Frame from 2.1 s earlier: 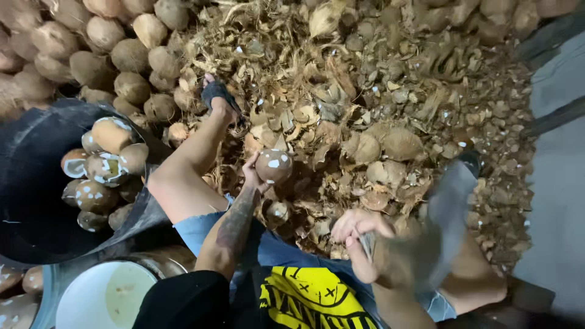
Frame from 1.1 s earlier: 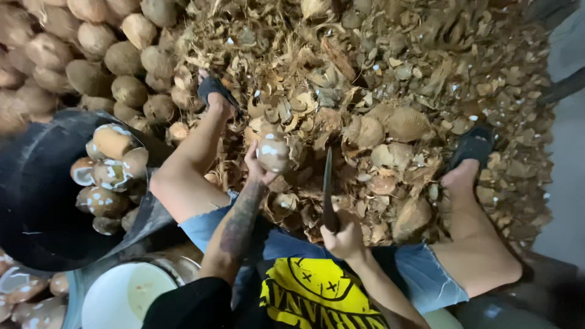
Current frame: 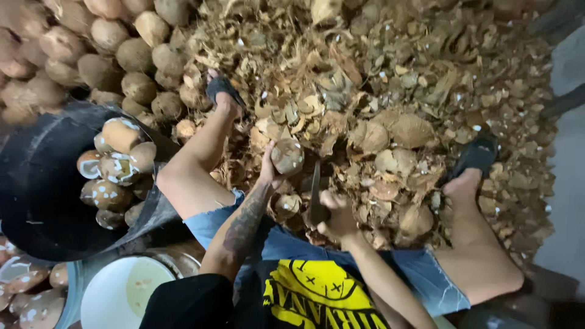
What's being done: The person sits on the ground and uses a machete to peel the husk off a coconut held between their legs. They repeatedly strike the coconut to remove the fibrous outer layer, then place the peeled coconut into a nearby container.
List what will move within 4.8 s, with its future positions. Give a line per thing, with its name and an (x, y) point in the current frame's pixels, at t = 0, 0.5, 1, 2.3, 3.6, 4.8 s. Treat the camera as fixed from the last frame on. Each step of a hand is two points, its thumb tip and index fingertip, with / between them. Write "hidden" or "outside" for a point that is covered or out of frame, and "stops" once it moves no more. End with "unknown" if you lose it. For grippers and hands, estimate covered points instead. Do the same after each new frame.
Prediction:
machete: (316, 192) (331, 179) (371, 215) (310, 188) (363, 126) (363, 126)
peeled coconut with white patches: (287, 156) (277, 146) (276, 156) (292, 166) (284, 153) (147, 201)
left hand: (276, 135)/(290, 140) (264, 133)/(280, 135) (264, 140)/(280, 141) (298, 146)/(299, 147) (279, 130)/(291, 142) (118, 165)/(138, 186)
right hand: (312, 221)/(317, 199) (321, 200)/(322, 221) (335, 209)/(351, 191) (315, 213)/(319, 207) (327, 139)/(333, 128) (150, 206)/(164, 196)

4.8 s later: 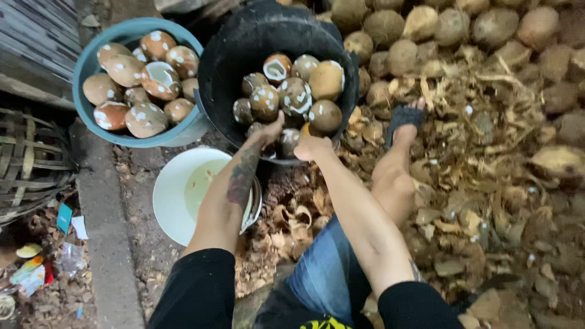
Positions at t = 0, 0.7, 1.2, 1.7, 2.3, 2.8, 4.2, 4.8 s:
brown fibrous coconut: outside outside outside outside outside (423, 232) (421, 301) outside
left hand: (310, 106)/(290, 123) (318, 67)/(306, 72) (542, 214)/(498, 213) (496, 194)/(468, 194) (456, 230)/(453, 220) (428, 206)/(427, 217) (434, 280)/(421, 281) (444, 327)/outside
right hand: (292, 153)/(301, 153) (470, 170)/(466, 160) outside outside outside (467, 276)/(469, 279) (457, 298)/(444, 299) outside

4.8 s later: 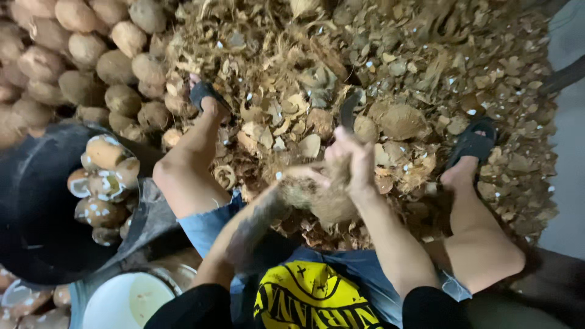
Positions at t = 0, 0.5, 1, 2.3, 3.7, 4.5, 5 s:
machete: (348, 112) (348, 112) (348, 112) (348, 112) (348, 112) (347, 123) (364, 163)
brown fibrous coconut: (315, 196) (318, 191) (323, 189) (295, 155) (299, 167) (289, 153) (276, 158)
strip of coconut husk: (338, 174) (463, 104) hidden hidden hidden hidden hidden
tuft of husk fiber: hidden hidden hidden (337, 45) (296, 51) hidden hidden
left hand: (334, 189)/(341, 190) (308, 180)/(310, 173) (332, 165)/(333, 181) (308, 172)/(298, 145) (308, 174)/(298, 149) (307, 164)/(287, 141) (292, 174)/(285, 134)
right hand: (342, 135)/(347, 156) (525, 93)/(502, 101) (328, 165)/(324, 186) (351, 37)/(357, 41) (316, 64)/(308, 38) (337, 159)/(355, 151) (341, 194)/(347, 187)

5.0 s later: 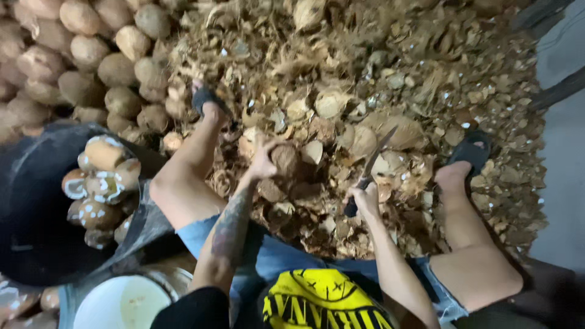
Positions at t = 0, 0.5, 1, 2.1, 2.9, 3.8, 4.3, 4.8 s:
machete: (369, 168) (330, 191) (382, 203) (367, 235) (305, 188) (357, 241) (307, 184) (377, 259)
left hand: (298, 177)/(293, 139) (295, 166)/(280, 134) (267, 141)/(267, 140) (268, 146)/(266, 150) (267, 148)/(266, 150) (267, 150)/(272, 153) (277, 147)/(279, 155) (281, 147)/(274, 161)
right hand: (346, 198)/(351, 192) (323, 221)/(323, 222) (327, 237)/(333, 233) (311, 225)/(318, 234) (306, 237)/(309, 243) (319, 239)/(326, 240) (312, 221)/(316, 221) (316, 219)/(319, 222)

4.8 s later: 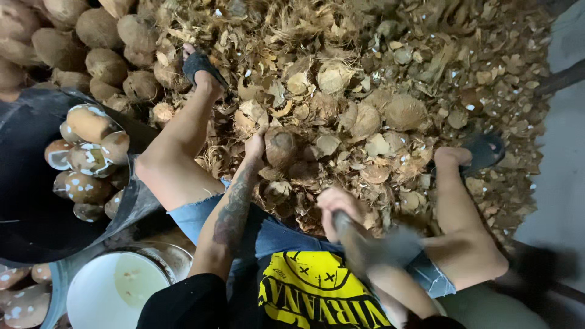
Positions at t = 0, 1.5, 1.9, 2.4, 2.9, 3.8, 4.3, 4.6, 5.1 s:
machete: (375, 245) (303, 174) (378, 244) (407, 247) (338, 152) (366, 189) (330, 159) (304, 163) (392, 236)
left hand: (278, 125)/(271, 138) (284, 132)/(279, 136) (276, 126)/(272, 137) (271, 128)/(272, 135) (281, 133)/(263, 132) (278, 128)/(277, 126) (273, 124)/(271, 120) stops
right hand: (313, 201)/(317, 204) (307, 212)/(310, 208) (315, 215)/(319, 215) (319, 207)/(325, 211) (326, 200)/(328, 205) (331, 201)/(340, 211) (321, 200)/(330, 205) (313, 202)/(313, 210) (322, 204)/(328, 204)

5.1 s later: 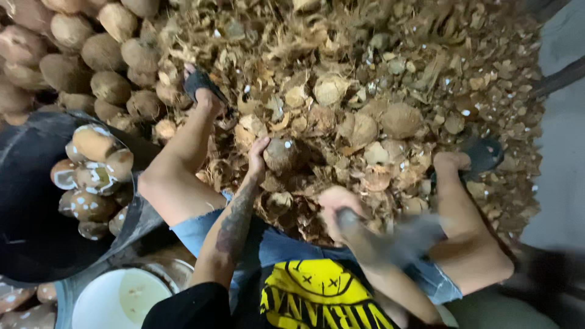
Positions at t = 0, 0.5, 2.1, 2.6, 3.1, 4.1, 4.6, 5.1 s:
machete: (393, 241) (374, 187) (313, 183) (308, 182) (374, 254) (344, 196) (323, 177) (387, 259)
left hand: (271, 134)/(270, 131) (265, 138)/(266, 133) (266, 139)/(278, 139) (264, 133)/(279, 134) (267, 139)/(280, 139) (258, 140)/(275, 140) (251, 135)/(269, 137) (261, 142)/(277, 137)
right hand: (323, 212)/(329, 212) (331, 215)/(349, 227) (316, 224)/(319, 223) (315, 222)/(315, 230) (313, 217)/(321, 202) (338, 211)/(342, 219) (321, 221)/(322, 215) (326, 228)/(334, 237)

